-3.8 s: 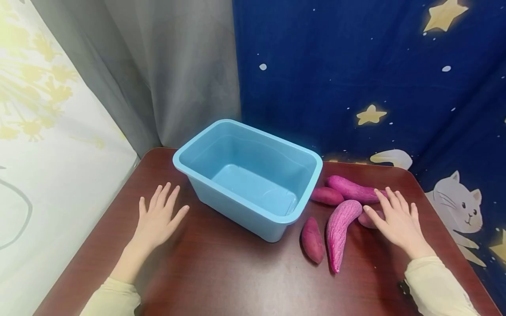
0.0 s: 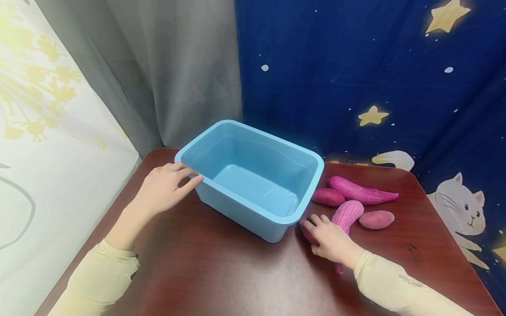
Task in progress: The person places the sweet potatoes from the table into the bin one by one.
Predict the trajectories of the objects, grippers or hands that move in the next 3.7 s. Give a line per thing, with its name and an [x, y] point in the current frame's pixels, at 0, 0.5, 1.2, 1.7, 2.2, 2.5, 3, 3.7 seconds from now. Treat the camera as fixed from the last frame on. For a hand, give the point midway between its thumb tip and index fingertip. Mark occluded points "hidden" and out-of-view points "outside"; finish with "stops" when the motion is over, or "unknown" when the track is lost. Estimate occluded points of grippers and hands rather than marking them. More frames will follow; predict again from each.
short dark red sweet potato: [311, 234] [318, 230] [335, 220] [349, 212] [359, 202] [363, 193] [365, 178] [355, 155]
right hand: [302, 235] [308, 234] [326, 224] [340, 215] [349, 204] [354, 195] [357, 180] [346, 156]

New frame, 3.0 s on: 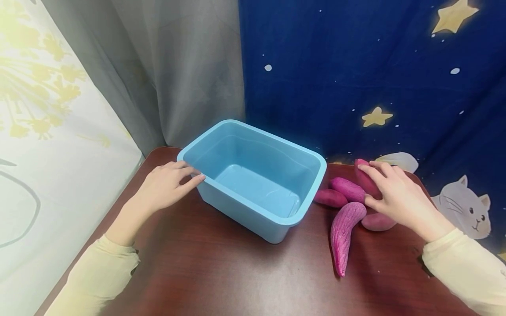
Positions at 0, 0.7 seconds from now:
short dark red sweet potato: [368, 180] [358, 157]
right hand: [360, 181] [349, 158]

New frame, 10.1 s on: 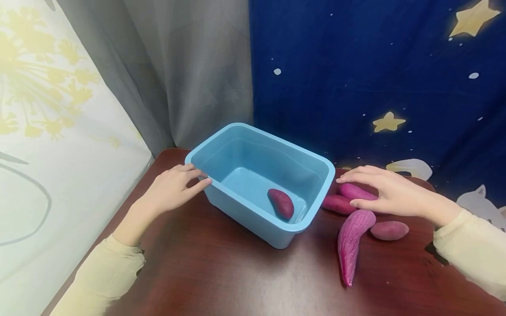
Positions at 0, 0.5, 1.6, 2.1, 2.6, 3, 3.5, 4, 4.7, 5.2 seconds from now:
long veined magenta sweet potato: [349, 243] [349, 243] [349, 243] [349, 244] [349, 244] [350, 244] [349, 243] [348, 241] [355, 237] [363, 238]
right hand: [342, 195] [348, 206] [343, 232] [343, 241] [343, 244] [343, 242] [344, 243] [343, 240] [348, 234] [355, 234]

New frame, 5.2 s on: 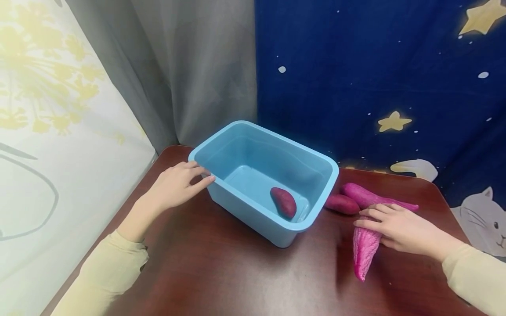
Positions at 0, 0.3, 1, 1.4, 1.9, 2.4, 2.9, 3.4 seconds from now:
long veined magenta sweet potato: [367, 238] [372, 236] [382, 232] [388, 226] [389, 217] [383, 207] [371, 194] [358, 181]
right hand: [358, 234] [369, 232] [381, 225] [386, 220] [388, 211] [384, 201] [373, 188] [359, 173]

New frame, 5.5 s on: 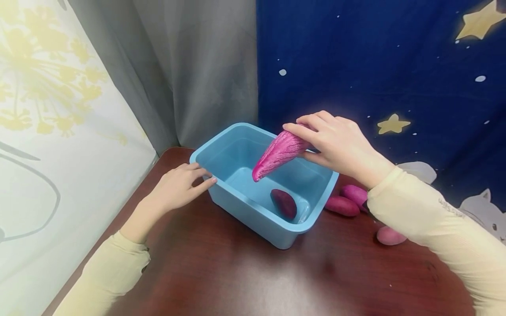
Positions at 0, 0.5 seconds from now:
long veined magenta sweet potato: [289, 146] [275, 145]
right hand: [290, 145] [273, 146]

